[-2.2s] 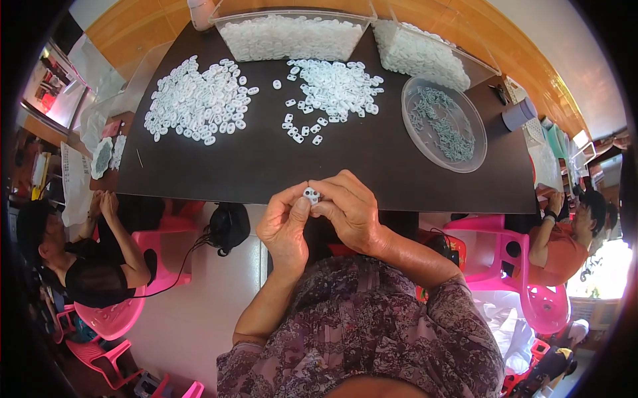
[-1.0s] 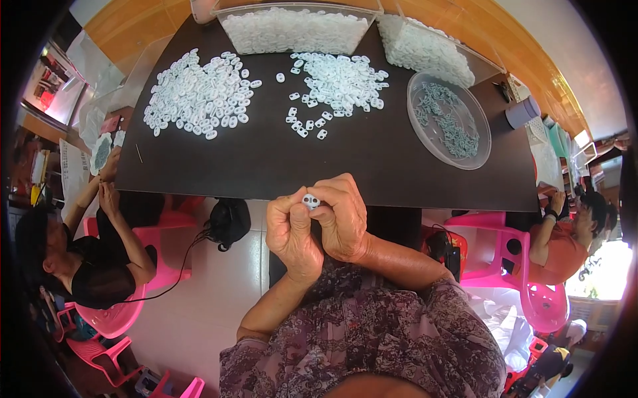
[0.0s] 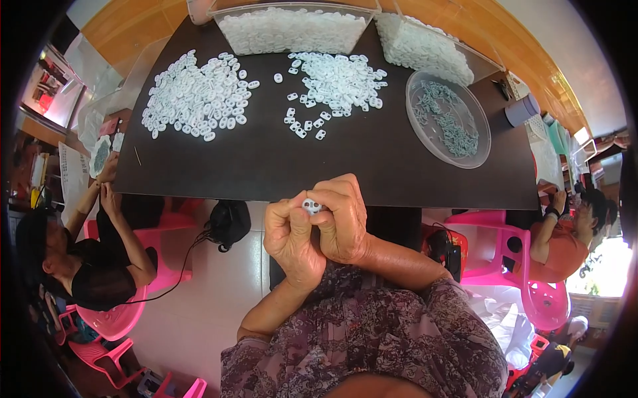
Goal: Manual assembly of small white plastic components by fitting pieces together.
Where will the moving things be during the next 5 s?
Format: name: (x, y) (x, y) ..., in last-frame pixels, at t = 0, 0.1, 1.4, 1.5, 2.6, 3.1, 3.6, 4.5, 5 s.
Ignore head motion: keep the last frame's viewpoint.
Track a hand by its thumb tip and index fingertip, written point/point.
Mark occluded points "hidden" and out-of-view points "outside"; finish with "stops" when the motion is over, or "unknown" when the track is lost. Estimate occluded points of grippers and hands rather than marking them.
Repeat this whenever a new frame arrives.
white plastic two-hole assembly: (311, 206) (311, 209) (426, 95) (432, 91) (346, 186) (338, 187) (333, 190) (326, 188) (325, 182)
left hand: (295, 212)/(303, 203) (296, 214)/(302, 205) (307, 171)/(305, 156) (305, 168)/(303, 154) (347, 190)/(340, 174) (336, 188)/(331, 175) (324, 189)/(327, 179) (320, 188)/(325, 186) (318, 182)/(323, 176)
right hand: (307, 211)/(315, 193) (306, 213)/(315, 196) (413, 112)/(413, 106) (423, 103)/(422, 97) (354, 183)/(349, 181) (346, 182)/(342, 181) (339, 184)/(334, 181) (334, 193)/(337, 198) (338, 186)/(336, 180)

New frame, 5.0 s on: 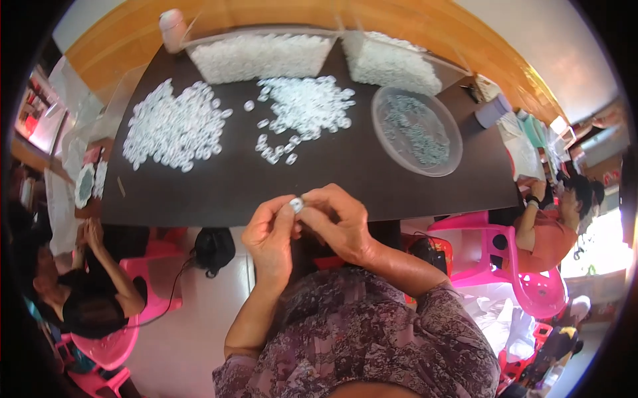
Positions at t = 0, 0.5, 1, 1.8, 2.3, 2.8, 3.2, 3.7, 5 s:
white plastic two-hole base: (263, 123) (263, 123) hidden hidden (311, 211) (318, 225) (308, 220) (308, 210) (297, 219)
left hand: (289, 205)/(294, 199) (261, 184)/(256, 171) (256, 127)/(257, 118) (280, 177)/(279, 175) (305, 212)/(301, 205) (311, 221)/(311, 216) (303, 216)/(301, 208) (307, 211)/(307, 201) (305, 222)/(290, 197)
right hand: (308, 208)/(306, 202) (393, 97)/(391, 91) (409, 52)/(411, 45) (396, 138)/(395, 133) (394, 138)/(391, 135) (395, 132)/(396, 133) (395, 135)/(396, 135) (388, 148)/(385, 141) (311, 216)/(310, 213)

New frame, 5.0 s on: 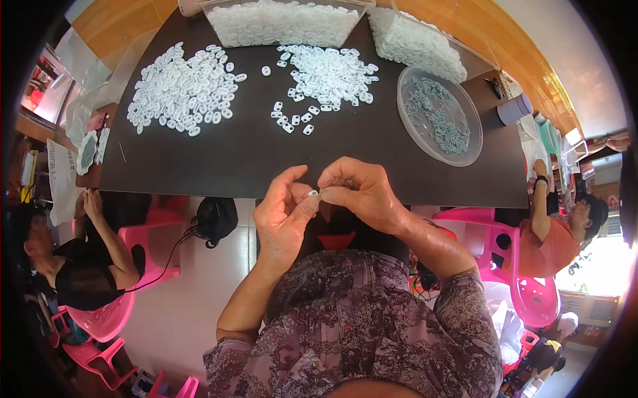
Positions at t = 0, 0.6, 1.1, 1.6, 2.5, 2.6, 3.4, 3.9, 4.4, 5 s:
white plastic two-hole base: (313, 194) (312, 189) (298, 172) (300, 170) (299, 171) (297, 170) (306, 181) (302, 181) (309, 180) (312, 182)
white oval plastic cap: (266, 71) (266, 71) (266, 71) (266, 71) (289, 96) (300, 120) (316, 168) (309, 171) (309, 175) (311, 180)
small grey pin: (319, 191) (317, 188) (302, 168) (307, 167) (305, 168) (303, 166) (311, 177) (305, 177) hidden hidden
left hand: (320, 198)/(306, 170) (314, 195)/(305, 171) (300, 173)/(297, 164) (301, 172)/(300, 163) (301, 173)/(299, 163) (298, 170)/(297, 162) (306, 183)/(305, 172) stops
right hand: (326, 193)/(325, 189) (325, 188)/(324, 187) (337, 117)/(333, 111) (290, 65)/(283, 64) (292, 93)/(289, 93) (303, 115)/(297, 115) (324, 166)/(316, 161) (318, 170)/(312, 165) (320, 175)/(315, 170) (317, 190)/(312, 167)

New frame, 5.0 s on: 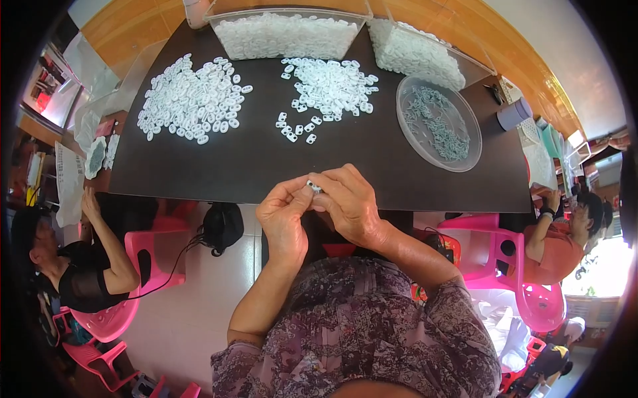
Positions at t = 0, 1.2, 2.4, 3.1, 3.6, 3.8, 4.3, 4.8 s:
white plastic two-hole base: (315, 188) (309, 196) (350, 160) (439, 22) hidden hidden hidden hidden
white oval plastic cap: (314, 186) (309, 194) (352, 158) (439, 21) hidden hidden hidden hidden
pile of white plastic pieces: (333, 86) (333, 86) (333, 86) (333, 86) (333, 86) (333, 86) (329, 84) (328, 102)
left hand: (307, 187)/(309, 179) (302, 199)/(302, 183) (314, 179)/(313, 162) (313, 153)/(312, 124) (293, 145)/(297, 120) (296, 140)/(300, 117) (285, 137)/(289, 118) (292, 140)/(288, 110)
right hand: (320, 195)/(316, 174) (313, 203)/(314, 184) (357, 162)/(358, 151) (439, 22)/(440, 19) (435, 25)/(436, 25) (433, 21)/(432, 19) (319, 96)/(313, 77) (349, 118)/(343, 98)

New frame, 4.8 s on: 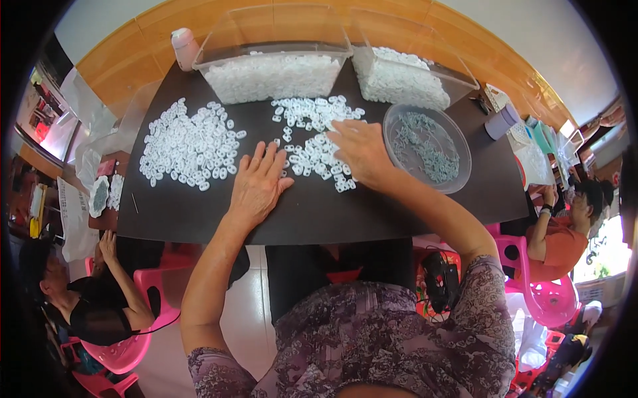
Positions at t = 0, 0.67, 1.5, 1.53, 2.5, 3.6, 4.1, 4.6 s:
white plastic two-hole base: hidden hidden hidden hidden (317, 179) (329, 216) stops
left hand: (289, 181)/(282, 153) (280, 164)/(285, 161) (336, 186)/(339, 183) (337, 186)/(338, 183) (317, 181)/(315, 182) (324, 214)/(324, 211) (327, 217)/(325, 216) (330, 216)/(329, 216)
right hand: (340, 155)/(332, 137) (375, 192)/(371, 184) (367, 193)/(365, 186) (367, 194)/(367, 187) (357, 192)/(353, 187) (346, 218)/(347, 214) (412, 154)/(413, 153) (415, 150)/(416, 150)

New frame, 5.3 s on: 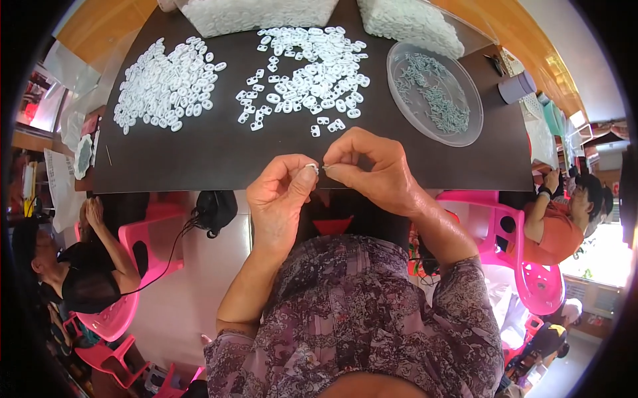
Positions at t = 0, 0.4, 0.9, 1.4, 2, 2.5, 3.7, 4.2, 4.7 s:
white plastic two-hole base: (312, 167) (312, 168) (311, 174) (304, 175) (296, 171) (299, 169) stops
small grey pin: (324, 167) (320, 171) (318, 175) (311, 173) (302, 170) (305, 168) (308, 170) stops
white oval plastic cap: (354, 113) (354, 113) (354, 113) (354, 113) (354, 113) hidden (351, 124) (345, 122) (350, 130)
left hand: (312, 168)/(315, 167) (313, 169)/(316, 167) (315, 175)/(317, 173) (308, 174)/(307, 175) (295, 169)/(297, 168) stops
right hand: (334, 171)/(332, 164) (328, 173)/(328, 167) (324, 175)/(326, 169) (315, 178)/(315, 172) (364, 137)/(362, 128) (354, 124)/(352, 118) (359, 128)/(365, 126) (351, 128)/(350, 118) (353, 132)/(365, 131)

